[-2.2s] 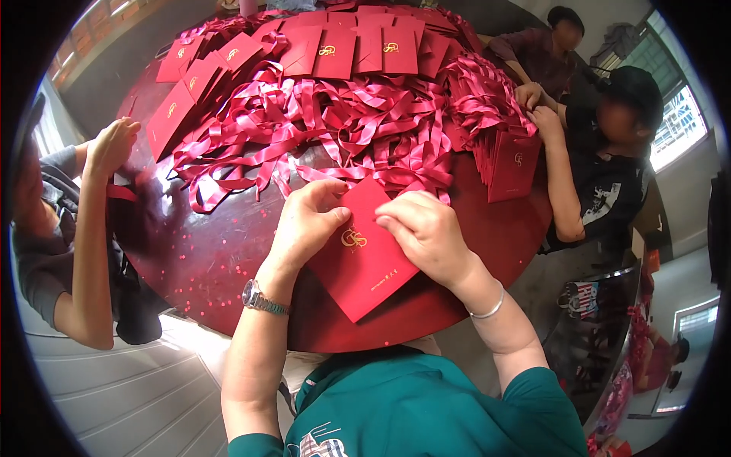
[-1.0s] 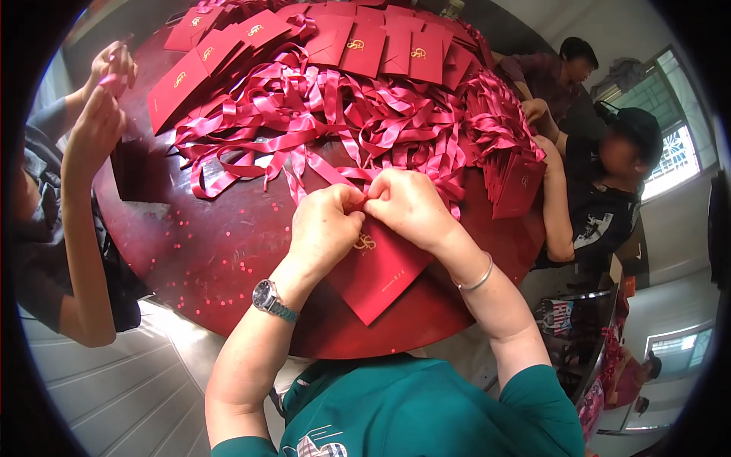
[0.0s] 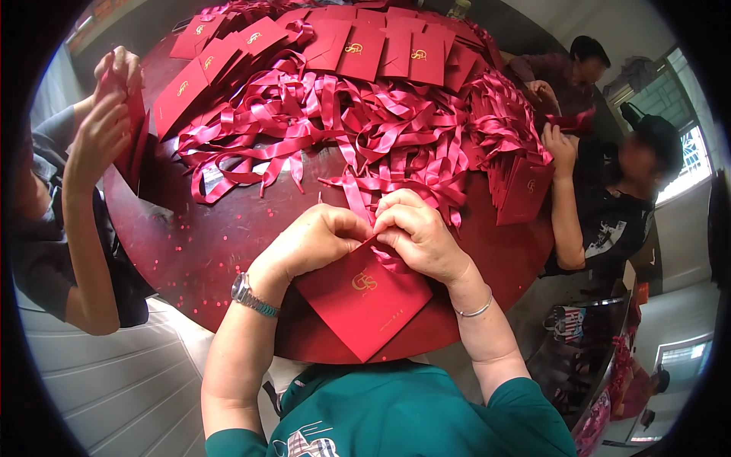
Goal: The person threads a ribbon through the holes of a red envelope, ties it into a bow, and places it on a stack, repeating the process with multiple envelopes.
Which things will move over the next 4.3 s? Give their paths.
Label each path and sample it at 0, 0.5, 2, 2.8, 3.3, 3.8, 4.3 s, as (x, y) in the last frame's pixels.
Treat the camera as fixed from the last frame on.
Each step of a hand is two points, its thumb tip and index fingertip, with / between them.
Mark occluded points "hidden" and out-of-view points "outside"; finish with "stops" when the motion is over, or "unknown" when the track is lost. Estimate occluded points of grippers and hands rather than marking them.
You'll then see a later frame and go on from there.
red paper bag with gold logo: (365, 295) (364, 299) (338, 288) (343, 277) (334, 280) (346, 286) (342, 293)
pink satin ribbon: (386, 254) (390, 259) (371, 234) (425, 232) (401, 238) (413, 264) (342, 228)
left hand: (359, 247)/(367, 238) (359, 243)/(363, 236) (302, 247)/(304, 238) (290, 231)/(301, 226) (287, 235)/(297, 232) (296, 247)/(309, 238) (302, 253)/(311, 242)
right hand: (379, 236)/(380, 230) (384, 246)/(386, 241) (397, 258)/(389, 191) (521, 241)/(516, 224) (458, 249)/(458, 240) (476, 290)/(457, 280) (340, 244)/(335, 236)

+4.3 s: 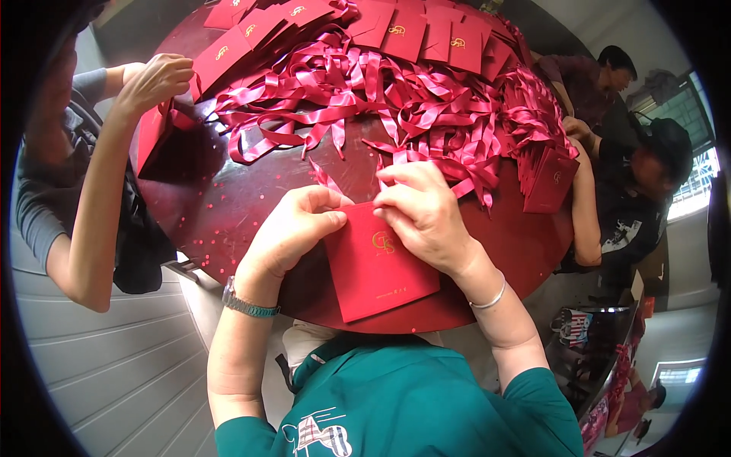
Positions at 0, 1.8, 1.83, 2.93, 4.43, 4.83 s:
red paper bag with gold logo: (379, 260) (407, 253) (406, 253) (333, 150) (349, 160) (398, 222)
pink satin ribbon: (386, 194) hidden hidden (296, 131) (313, 133) (370, 191)
left hand: (342, 217)/(350, 208) (354, 211)/(356, 205) (354, 207)/(356, 201) (289, 150)/(291, 139) (306, 159)/(307, 147) (347, 192)/(351, 180)
right hand: (382, 211)/(380, 201) (374, 204)/(377, 206) (372, 199)/(376, 202) (541, 309)/(543, 302) (513, 314)/(513, 306) (529, 317)/(529, 309)

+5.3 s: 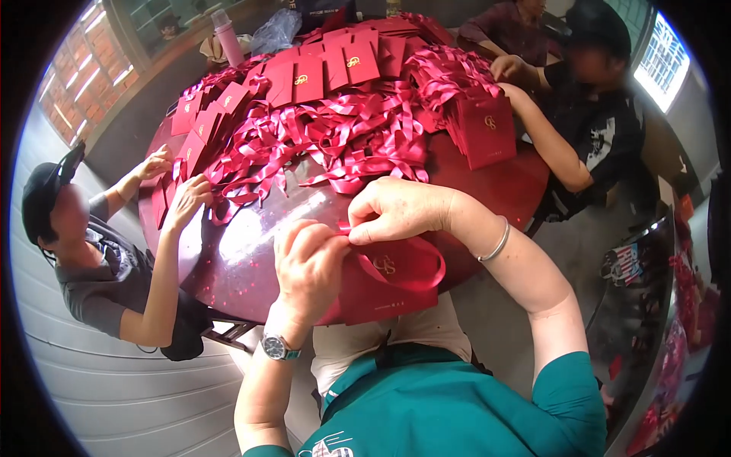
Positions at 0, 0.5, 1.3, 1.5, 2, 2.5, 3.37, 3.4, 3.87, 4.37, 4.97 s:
red paper bag with gold logo: (383, 280) (372, 267) (391, 267) (394, 266) (394, 275) (392, 278) (390, 288) (390, 288) (395, 282) (394, 269) (505, 125)
pink satin ribbon: (405, 281) (397, 273) (365, 214) (366, 231) (373, 239) (381, 246) (361, 243) (362, 242) (384, 249) (379, 233) (515, 92)
left hand: (343, 248)/(344, 239) (335, 226)/(335, 220) (339, 234)/(340, 225) (340, 237)/(340, 228) (347, 241)/(347, 230) (356, 254)/(352, 237) (349, 247)/(353, 237) (349, 246)/(353, 237) (350, 247)/(353, 236) (346, 245)/(348, 231) (312, 216)/(304, 194)
right hand: (357, 241)/(364, 234) (337, 219)/(361, 224) (367, 151)/(377, 159) (365, 144)/(372, 150) (385, 215)/(404, 214) (387, 199)/(390, 199) (368, 249)/(367, 241) (369, 250)/(369, 243) (376, 204)/(385, 199) (384, 167)/(393, 165) (528, 115)/(521, 99)

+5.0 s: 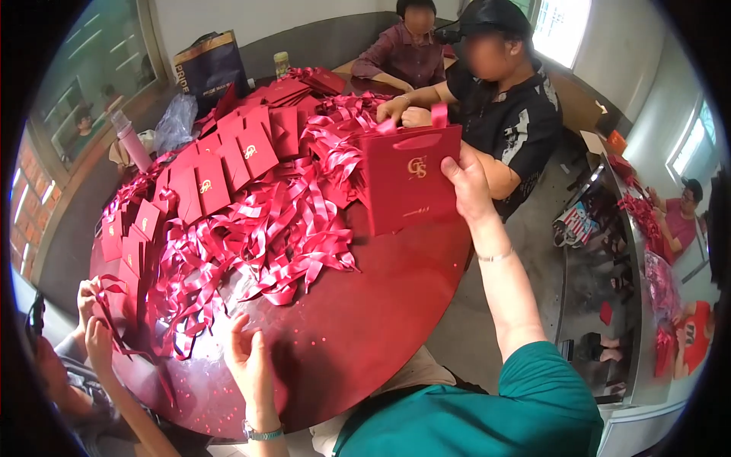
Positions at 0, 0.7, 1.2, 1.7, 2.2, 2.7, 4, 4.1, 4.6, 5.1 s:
red paper bag with gold logo: (413, 178) (399, 205) stops
pink satin ribbon: (416, 142) (392, 179) hidden hidden hidden hidden hidden hidden hidden hidden
stack of red paper bags: (212, 186) (212, 186) (212, 186) (212, 186) (211, 184) (197, 184) (274, 311) (273, 308) (258, 280) (254, 280)
red paper bag with gold logo: hidden hidden hidden hidden hidden hidden (282, 317) (280, 310) (262, 282) (258, 297)
left hand: (259, 333)/(244, 314) (291, 302)/(272, 283) (280, 307)/(261, 288) (283, 308)/(264, 288) (286, 308)/(269, 286) (286, 307)/(268, 287) (185, 299)/(184, 286) (198, 303)/(196, 290) (250, 300)/(219, 286) (237, 283)/(223, 266)
right hand: (435, 163)/(424, 145) (412, 176)/(412, 159) (254, 179)/(257, 159) (243, 165)/(267, 136) (209, 183)/(230, 169) (195, 195)/(217, 170) (298, 293)/(269, 274) (287, 291)/(263, 268) (282, 283)/(282, 248) (283, 299)/(276, 256)

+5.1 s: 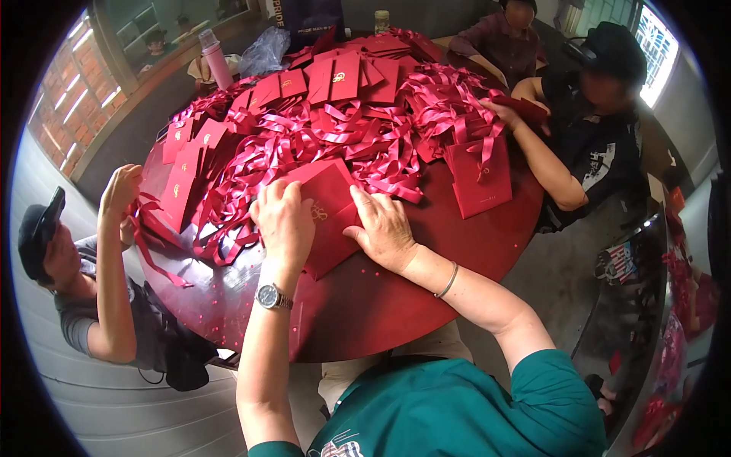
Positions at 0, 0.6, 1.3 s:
red paper bag with gold logo: (323, 223) (340, 242) (344, 257)
pink satin ribbon: (395, 190) (404, 185) (429, 213)
left hand: (306, 204)/(297, 184) (315, 219)/(307, 205) (325, 225)/(313, 213)
right hand: (347, 232)/(354, 187) (423, 185)/(423, 178) (399, 249)/(402, 243)

